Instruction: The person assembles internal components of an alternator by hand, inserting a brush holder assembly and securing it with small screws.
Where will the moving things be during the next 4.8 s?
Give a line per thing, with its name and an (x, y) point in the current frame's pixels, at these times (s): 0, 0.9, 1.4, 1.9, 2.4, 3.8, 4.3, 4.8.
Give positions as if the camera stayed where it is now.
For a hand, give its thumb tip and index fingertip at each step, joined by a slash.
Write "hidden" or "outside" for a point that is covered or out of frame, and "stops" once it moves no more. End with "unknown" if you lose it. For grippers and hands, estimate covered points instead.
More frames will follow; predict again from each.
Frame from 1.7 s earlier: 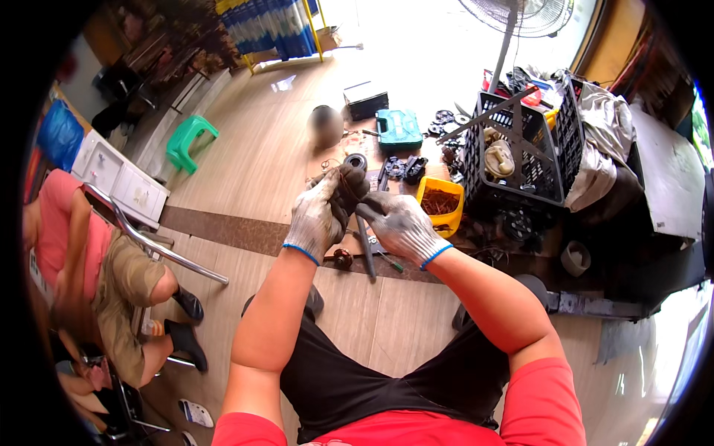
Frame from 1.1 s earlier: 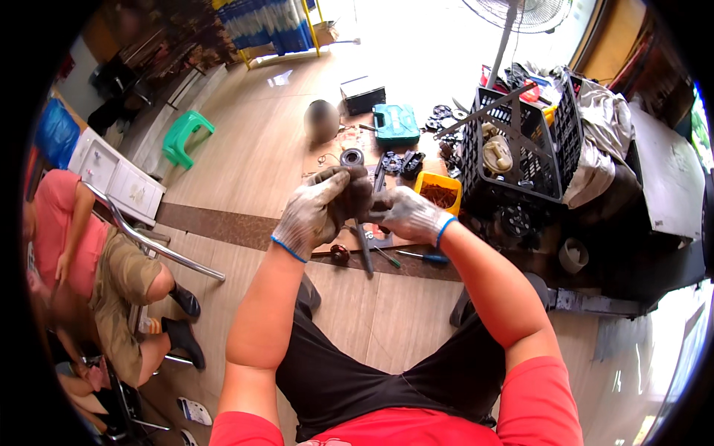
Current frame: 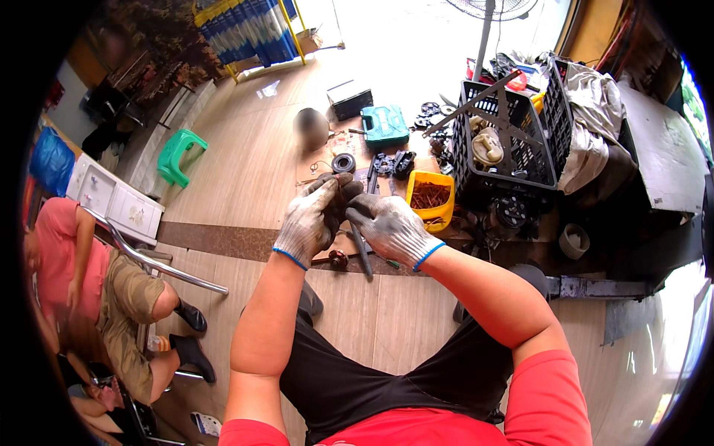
coil of thin copper wire: (338, 192) (333, 195) (363, 211) (349, 190) (327, 185) (363, 215) (335, 189) (326, 190)
left hand: (331, 180)/(346, 177) (316, 175)/(338, 174) (358, 204)/(368, 210) (337, 183)/(351, 185) (297, 171)/(325, 164) (354, 206)/(361, 212) (317, 176)/(336, 169) (313, 176)/(328, 169)
right hand: (350, 214)/(354, 208) (368, 220)/(358, 214) (375, 197)/(376, 196) (362, 199)/(368, 195) (355, 219)/(355, 213) (373, 202)/(377, 193) (348, 217)/(354, 215) (348, 223)/(345, 216)

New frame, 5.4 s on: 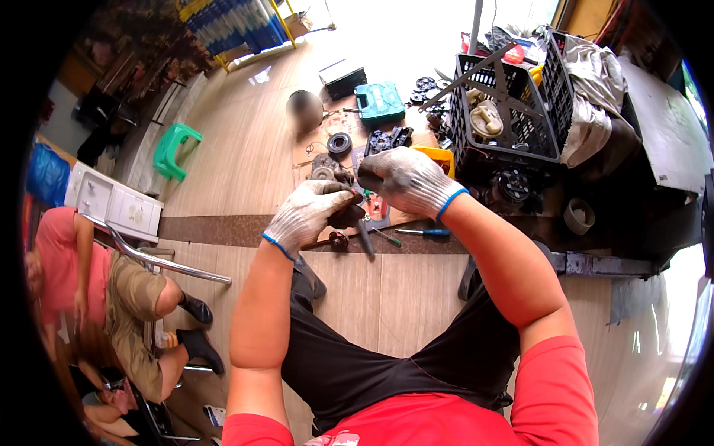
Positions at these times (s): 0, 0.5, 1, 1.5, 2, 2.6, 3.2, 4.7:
coil of thin copper wire: (356, 196) (337, 168) (316, 166) (332, 176) (349, 196) (325, 170) (327, 184) (311, 169)
left hand: (351, 192)/(355, 195) (327, 162)/(343, 159) (295, 154)/(314, 146) (315, 162)/(336, 168) (346, 189)/(351, 192) (310, 158)/(324, 153) (308, 161)/(335, 162) (288, 156)/(309, 148)
right hand: (364, 181)/(370, 175) (346, 187)/(350, 182) (346, 199)/(347, 191) (363, 192)/(366, 185) (361, 181)/(367, 174) (347, 195)/(346, 186) (362, 203)/(353, 195) (359, 201)/(349, 192)

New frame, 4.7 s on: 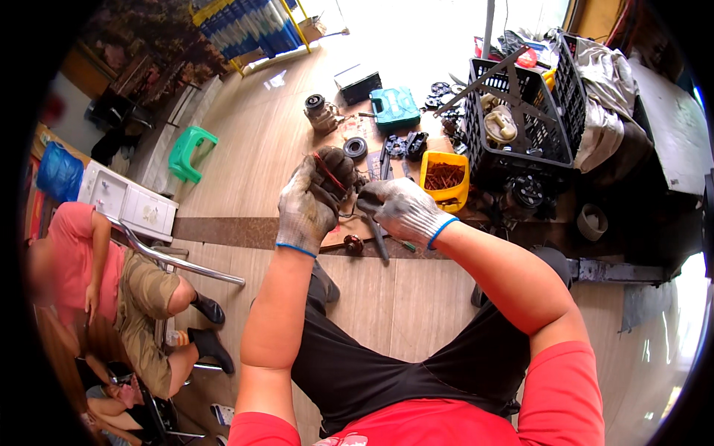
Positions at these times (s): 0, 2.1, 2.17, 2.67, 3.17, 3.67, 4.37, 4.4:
coil of thin copper wire: (328, 173) (318, 179) (317, 179) (327, 175) (312, 181) (320, 195) (359, 196) (357, 195)
left hand: (305, 159)/(326, 151) (300, 155)/(310, 151) (301, 155)/(310, 151) (306, 155)/(319, 150) (288, 158)/(304, 154) (305, 166)/(321, 169) (360, 193)/(361, 195) (360, 191)/(360, 193)
right hand: (375, 205)/(365, 196) (439, 114)/(432, 107) (443, 110)/(436, 105) (365, 199)/(356, 168) (359, 215)/(356, 203) (378, 200)/(377, 194) (381, 180)/(384, 180) (380, 180)/(383, 180)

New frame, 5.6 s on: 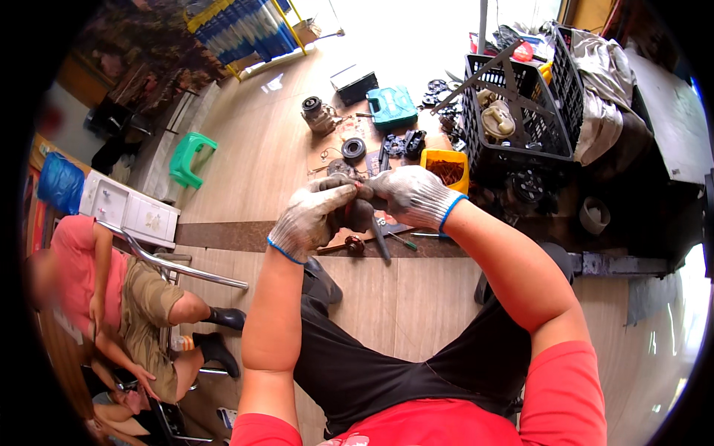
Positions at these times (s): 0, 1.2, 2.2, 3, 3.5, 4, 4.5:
coil of thin copper wire: (354, 196) (329, 177) (362, 197) (334, 179) (365, 198) (362, 189) (335, 180)
left hand: (348, 187)/(362, 189) (306, 161)/(323, 154) (356, 191)/(361, 193) (313, 160)/(331, 154) (357, 191)/(367, 197) (358, 180)/(366, 184) (317, 161)/(330, 156)
right hand: (385, 197)/(376, 193) (366, 202)/(360, 196) (373, 187)/(381, 179) (362, 207)/(358, 197) (392, 181)/(385, 180) (376, 186)/(386, 179) (361, 209)/(363, 204)

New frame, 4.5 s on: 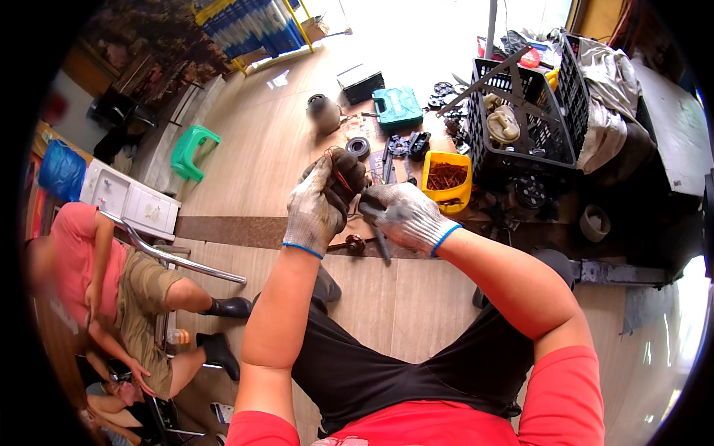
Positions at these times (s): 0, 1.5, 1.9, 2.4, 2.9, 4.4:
coil of thin copper wire: (340, 177) (387, 199) (372, 187) (373, 176) (358, 169) (365, 176)
left hand: (323, 158)/(337, 153) (384, 204)/(380, 193) (369, 175)/(377, 184) (362, 167)/(375, 169) (345, 159)/(360, 157) (358, 167)/(368, 168)
right hand: (366, 207)/(368, 203) (396, 186)/(392, 173) (390, 182)/(384, 174) (381, 157)/(388, 160) (373, 177)/(379, 169) (382, 177)/(388, 177)

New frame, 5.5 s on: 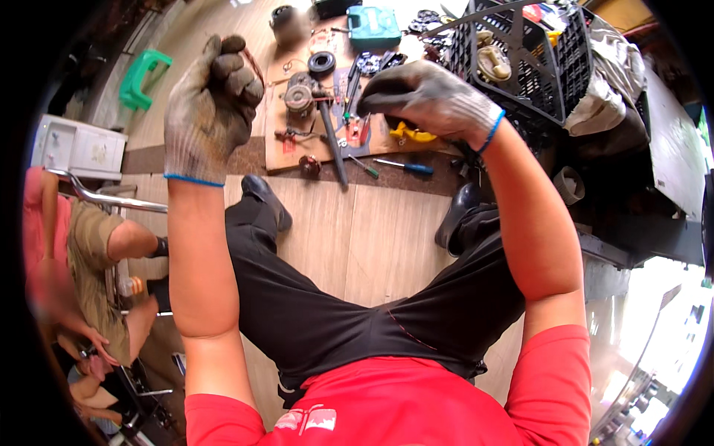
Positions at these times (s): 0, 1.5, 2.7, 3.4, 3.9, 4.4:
coil of thin copper wire: (252, 67) (281, 91) (318, 111) (296, 78) (301, 77) (331, 110)
left hand: (211, 41)/(235, 41) (257, 44)/(279, 51) (317, 93)/(325, 105) (274, 56)/(297, 55) (269, 46)/(287, 58) (325, 96)/(329, 111)
right hand: (366, 108)/(367, 103) (315, 118)/(331, 81) (371, 97)/(359, 93) (318, 120)/(322, 119) (330, 117)/(329, 109) (356, 98)/(357, 94)

